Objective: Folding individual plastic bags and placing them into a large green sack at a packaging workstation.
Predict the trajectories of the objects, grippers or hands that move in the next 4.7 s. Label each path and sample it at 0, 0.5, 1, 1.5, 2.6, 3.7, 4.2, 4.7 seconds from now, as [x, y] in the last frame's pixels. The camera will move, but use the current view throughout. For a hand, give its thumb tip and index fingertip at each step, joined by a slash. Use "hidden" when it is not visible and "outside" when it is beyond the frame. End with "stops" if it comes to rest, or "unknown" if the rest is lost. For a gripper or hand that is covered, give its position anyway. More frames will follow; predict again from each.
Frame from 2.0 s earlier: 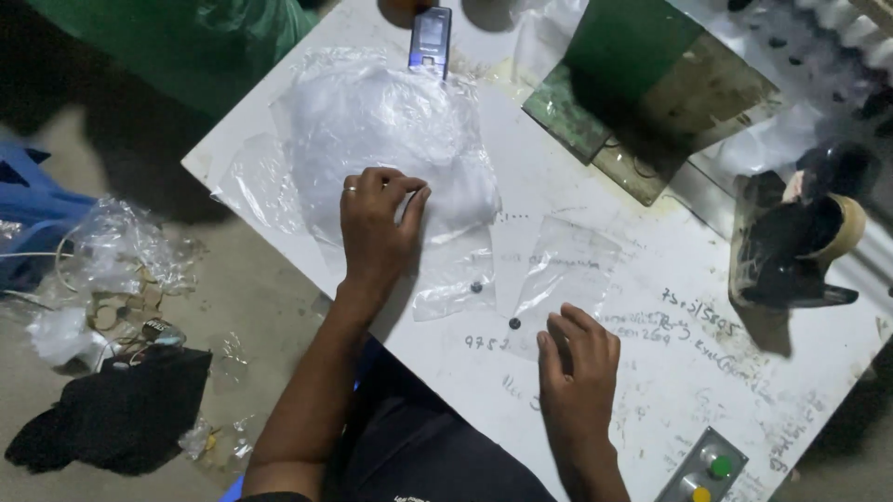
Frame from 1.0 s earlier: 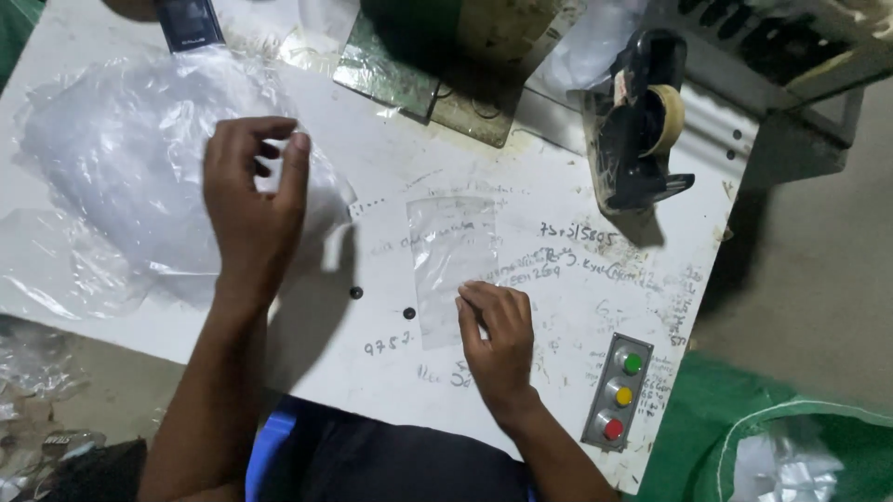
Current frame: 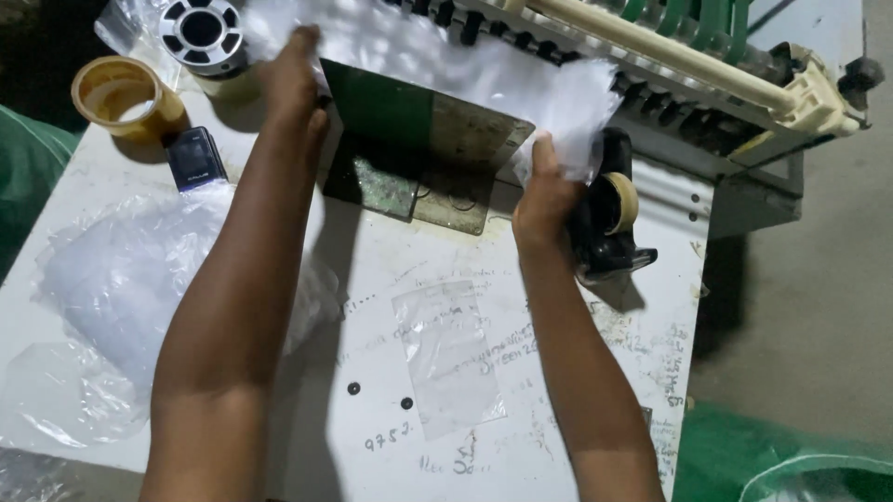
stack of clear plastic bags: [558, 105] [599, 343] outside outside [547, 453] [544, 483] [530, 491] outside
stack of clear plastic bags: [349, 35] [453, 355] [440, 330] stops
single clear plastic bag: hidden hidden hidden hidden hidden [291, 350] [339, 415] [455, 482]
left hand: [315, 32]/[314, 53] [451, 334]/[432, 296] [463, 471]/[437, 420] outside outside/[464, 468] [273, 333]/[260, 344] [354, 410]/[343, 421] [444, 459]/[444, 476]
right hand: [544, 142]/[571, 125] [608, 359]/[638, 340] outside outside [546, 500]/[568, 477] [533, 489]/[544, 445] [522, 497]/[534, 456] outside/[491, 489]

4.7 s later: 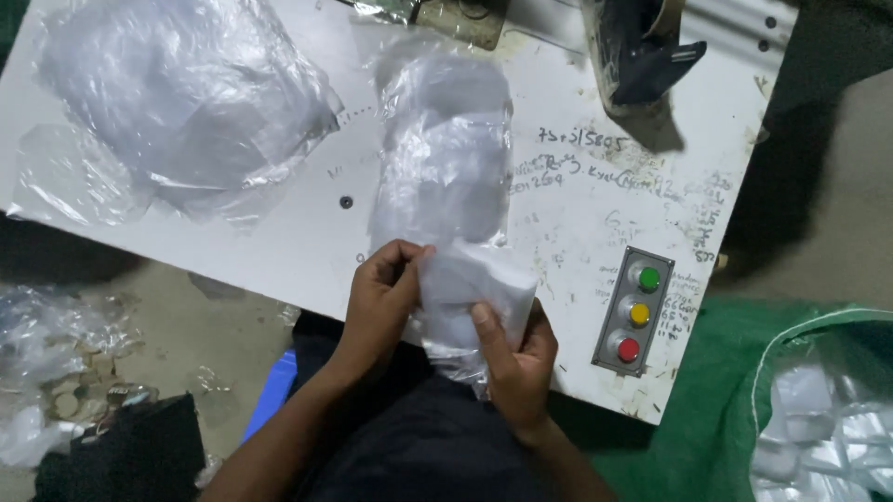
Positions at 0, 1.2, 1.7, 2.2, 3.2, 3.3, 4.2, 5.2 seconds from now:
stack of clear plastic bags: [474, 300] [533, 229] [529, 248] [499, 265] [504, 294] [506, 289] [530, 189] [702, 234]
left hand: [429, 256]/[428, 272] [526, 271]/[534, 227] [523, 235]/[521, 234] [475, 246]/[482, 243] [494, 263]/[487, 267] [487, 273]/[487, 273] [554, 222]/[537, 234] [455, 214]/[453, 219]
right hand: [470, 309]/[477, 290] [537, 260]/[554, 244] [506, 319]/[528, 285] [494, 334]/[491, 300] [516, 270]/[517, 261] [521, 283]/[527, 277] [670, 93]/[672, 122] [663, 247]/[708, 234]

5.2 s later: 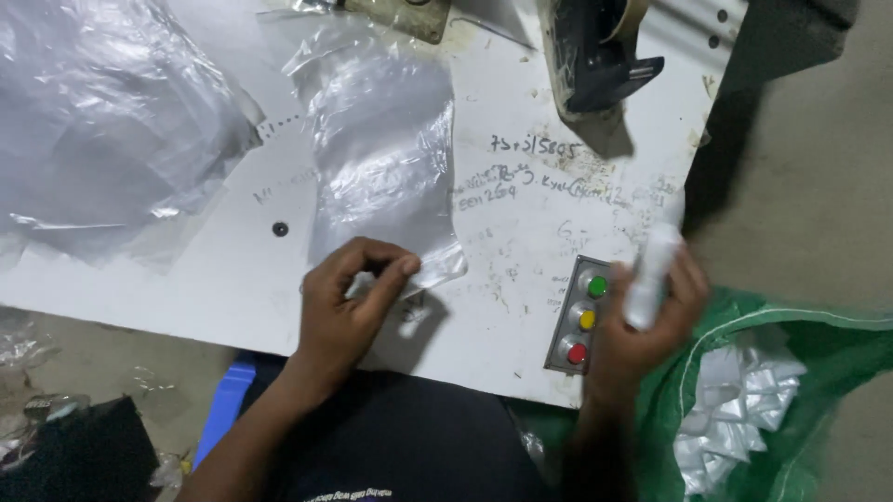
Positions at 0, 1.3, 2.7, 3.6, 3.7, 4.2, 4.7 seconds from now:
stack of clear plastic bags: [652, 268] [587, 230] stops
stack of clear plastic bags: [384, 167] [430, 366] [503, 297] [448, 313] [423, 302] [411, 282] [399, 262]
single clear plastic bag: hidden hidden [166, 207] [303, 242] [348, 255] [364, 250] [390, 256]
left hand: [410, 264]/[408, 265] [408, 358]/[355, 393] [167, 195]/[141, 193] [343, 264]/[315, 268] [377, 282]/[364, 291] [417, 269]/[403, 283] [466, 314]/[457, 300]
right hand: [615, 281]/[658, 274] [466, 412]/[476, 327] [472, 315]/[498, 266] [432, 333]/[447, 300] [418, 325]/[430, 290] [421, 340]/[409, 319] [449, 327]/[433, 319]

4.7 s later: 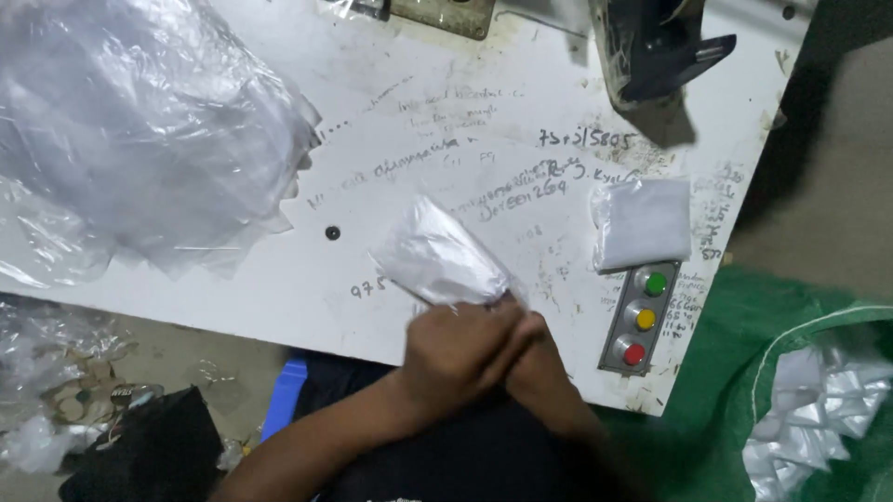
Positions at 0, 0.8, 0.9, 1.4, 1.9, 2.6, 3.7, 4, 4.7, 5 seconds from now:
stack of clear plastic bags: [642, 223] [642, 223] [642, 223] [642, 223] [642, 223] [642, 223] [642, 223] [642, 223] [642, 223] [634, 248]
stack of clear plastic bags: [446, 258] [494, 239] [498, 239] [497, 288] [493, 325] [491, 251] [534, 278] [497, 283] [680, 252] [642, 236]
single clear plastic bag: [440, 254] [494, 239] [498, 239] [497, 288] [493, 325] [491, 251] [534, 278] [497, 283] [680, 252] [642, 236]
left hand: [522, 315]/[512, 299] [485, 240]/[495, 198] [483, 234]/[493, 183] [489, 278]/[488, 276] [479, 297]/[483, 282] [488, 305]/[481, 311] [522, 299]/[513, 297] [493, 274]/[477, 242] [478, 283]/[477, 260] [478, 284]/[478, 267]
right hand: [500, 324]/[483, 317] [499, 264]/[520, 219] [477, 298]/[506, 249] [486, 330]/[521, 267] [514, 307]/[518, 290] [703, 99]/[724, 89] [539, 278]/[536, 299] [502, 279]/[512, 294] [690, 278]/[677, 263] [650, 243]/[651, 219]

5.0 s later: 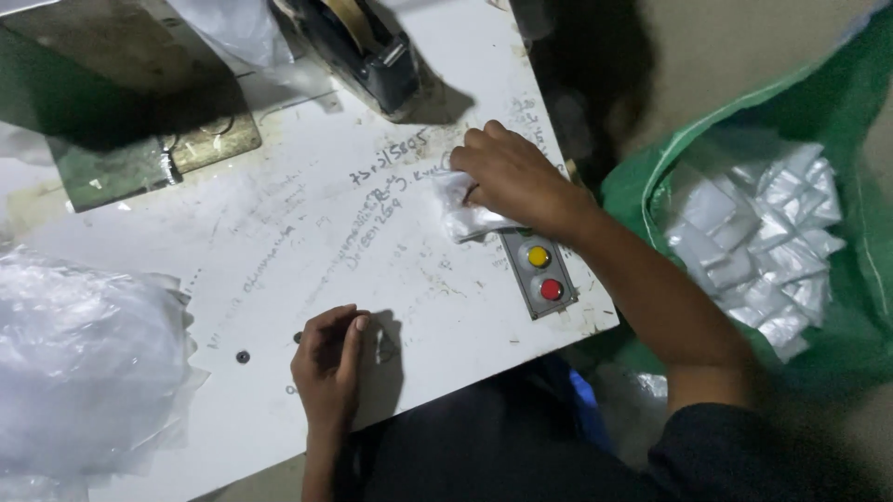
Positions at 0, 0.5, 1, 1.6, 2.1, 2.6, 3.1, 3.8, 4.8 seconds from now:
stack of clear plastic bags: hidden hidden hidden hidden hidden hidden outside outside [412, 171]
stack of clear plastic bags: hidden hidden hidden hidden hidden hidden hidden outside [284, 305]
left hand: [359, 324]/[352, 311] [363, 312]/[354, 300] [357, 304]/[354, 291] [246, 169]/[252, 173] [241, 174]/[250, 176] [240, 174]/[251, 177] [238, 174]/[251, 178] outside [217, 264]/[219, 240]
right hand: [482, 196]/[466, 180] [701, 211]/[748, 181] [550, 153]/[547, 125] [301, 206]/[296, 198] [289, 210]/[287, 204] [291, 211]/[289, 203] [291, 212]/[289, 204] [239, 17]/[269, 37] [410, 190]/[436, 149]

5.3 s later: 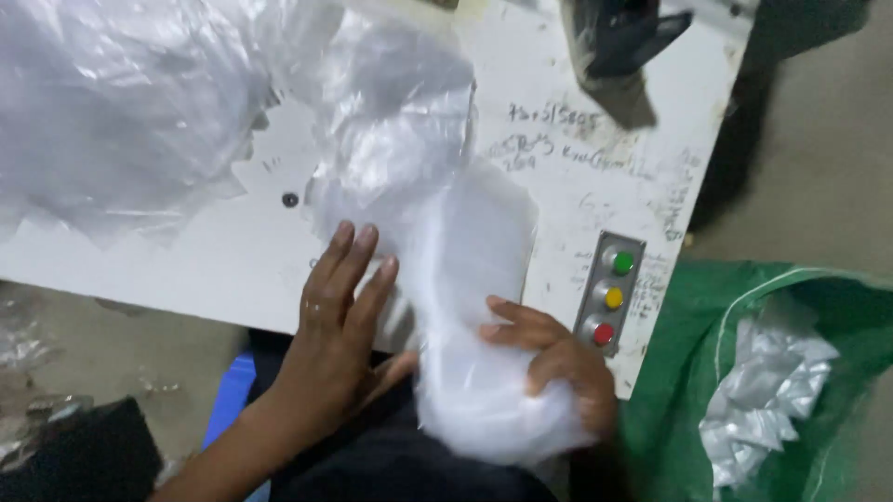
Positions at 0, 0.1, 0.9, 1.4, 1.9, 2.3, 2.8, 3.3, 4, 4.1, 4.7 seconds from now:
stack of clear plastic bags: [481, 321] [448, 377] [456, 342] [454, 348] [511, 325] [524, 313] [452, 330] [455, 319] [411, 310] [405, 309] [370, 334]
single clear plastic bag: hidden hidden hidden hidden hidden [187, 178] [300, 225] [389, 262] [230, 286] [160, 297] [340, 278]
left hand: [425, 341]/[403, 265] [405, 409]/[421, 359] [432, 354]/[441, 348] [430, 354]/[457, 315] [337, 424]/[375, 391] [175, 166]/[161, 192] [326, 274]/[316, 272] [367, 289]/[379, 312] [191, 320]/[179, 319] [143, 347]/[138, 346] [342, 292]/[349, 293]
right hand: [576, 398]/[536, 393] [523, 419]/[490, 423] [450, 382]/[485, 327] [472, 325]/[485, 316] [492, 323]/[478, 314] [494, 312]/[515, 287] [427, 336]/[440, 288] [434, 324]/[447, 288] [405, 346]/[396, 304] [395, 351]/[385, 309] [384, 339]/[379, 335]

